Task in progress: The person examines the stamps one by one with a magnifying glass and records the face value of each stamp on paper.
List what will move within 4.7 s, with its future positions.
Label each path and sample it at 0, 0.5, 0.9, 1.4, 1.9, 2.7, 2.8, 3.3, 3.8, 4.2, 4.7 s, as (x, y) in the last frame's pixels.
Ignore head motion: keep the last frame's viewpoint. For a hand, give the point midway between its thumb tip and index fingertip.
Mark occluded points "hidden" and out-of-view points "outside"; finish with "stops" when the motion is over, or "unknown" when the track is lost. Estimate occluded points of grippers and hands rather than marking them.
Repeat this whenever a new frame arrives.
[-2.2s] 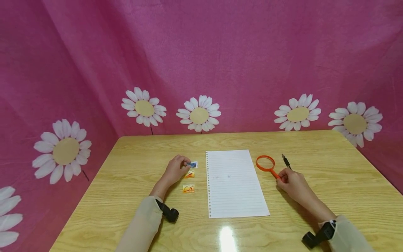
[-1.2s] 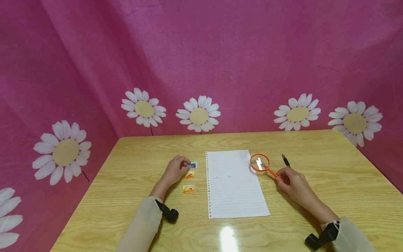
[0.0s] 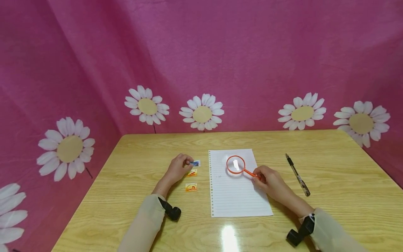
orange magnifying glass: (240, 167) (232, 167) (225, 166) (216, 165) (210, 165) stops
right hand: (254, 175) (246, 173) (240, 172) (232, 171) (226, 169) stops

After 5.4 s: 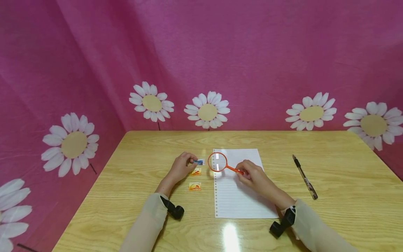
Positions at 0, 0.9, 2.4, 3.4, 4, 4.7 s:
orange magnifying glass: (222, 165) (241, 164) (264, 165) (277, 164) (280, 162) (281, 164)
right hand: (238, 170) (256, 172) (280, 173) (291, 175) stops

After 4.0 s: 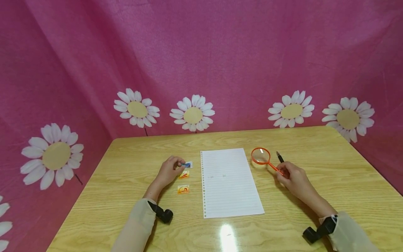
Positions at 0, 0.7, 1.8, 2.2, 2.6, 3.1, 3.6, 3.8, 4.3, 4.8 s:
right hand: (276, 170) (276, 169) (277, 173) (275, 174) (273, 176) (271, 174) (274, 170) (275, 168) (279, 164) (280, 160)

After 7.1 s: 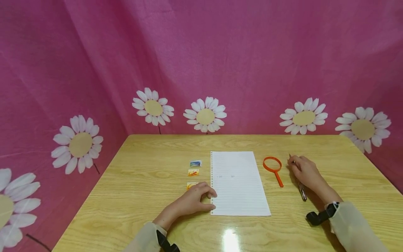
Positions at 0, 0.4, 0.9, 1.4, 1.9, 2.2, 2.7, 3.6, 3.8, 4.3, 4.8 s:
black pen: (298, 178) (297, 180) (296, 179) (312, 169) (321, 161) (317, 163) (311, 167) (291, 168) (283, 167) (272, 164) (264, 163)
right hand: (287, 162) (293, 165) (294, 166) (297, 160) (301, 160) (299, 162) (293, 167) (276, 170) (270, 170) (261, 170) (255, 171)

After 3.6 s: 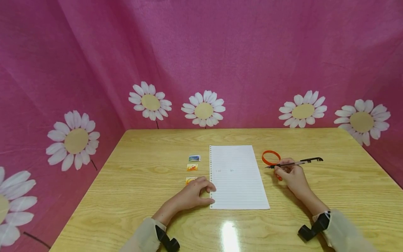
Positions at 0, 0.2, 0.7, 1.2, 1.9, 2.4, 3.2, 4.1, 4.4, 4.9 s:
black pen: (295, 163) (288, 163) (276, 162) (269, 161) (266, 163) (266, 163) (268, 162) (267, 162) (267, 163) (271, 162)
right hand: (275, 164) (269, 163) (260, 164) (254, 165) (252, 165) (253, 167) (254, 165) stops

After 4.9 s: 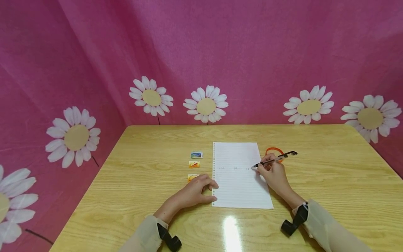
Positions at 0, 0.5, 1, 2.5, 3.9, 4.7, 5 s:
black pen: (275, 160) (274, 159) (273, 160) (274, 160) (303, 163) (333, 165) (331, 165)
right hand: (260, 162) (260, 163) (258, 163) (259, 162) (281, 160) (307, 161) (308, 158)

